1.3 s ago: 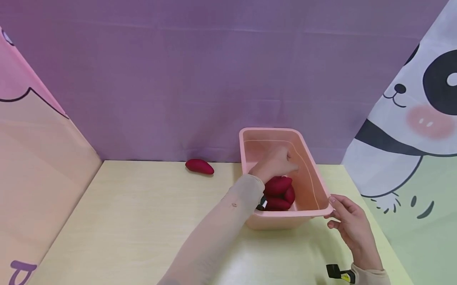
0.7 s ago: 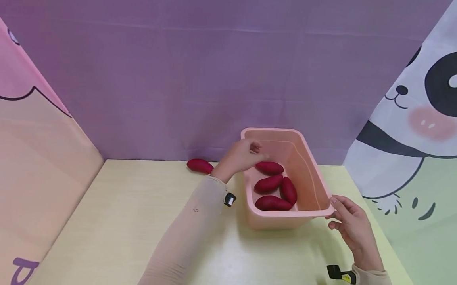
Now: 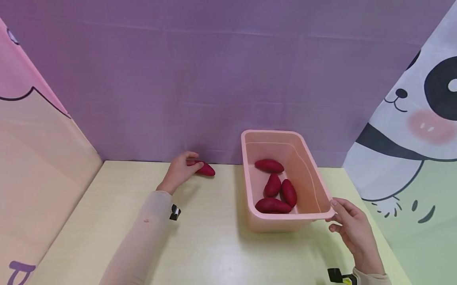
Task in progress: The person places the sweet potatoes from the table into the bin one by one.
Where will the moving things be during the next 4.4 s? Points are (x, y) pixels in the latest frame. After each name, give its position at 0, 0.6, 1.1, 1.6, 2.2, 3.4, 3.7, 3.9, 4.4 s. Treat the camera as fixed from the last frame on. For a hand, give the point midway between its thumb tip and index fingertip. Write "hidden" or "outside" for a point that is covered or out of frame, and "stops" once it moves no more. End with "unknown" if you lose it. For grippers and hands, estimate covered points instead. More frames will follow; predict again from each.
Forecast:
dark red sweet potato: (202, 169) (201, 167) (206, 169) (210, 171) (210, 173) (225, 158) (245, 149) (262, 146) (293, 153)
left hand: (195, 159) (185, 164) (193, 167) (198, 170) (198, 173) (209, 159) (229, 150) (247, 145) (282, 150)

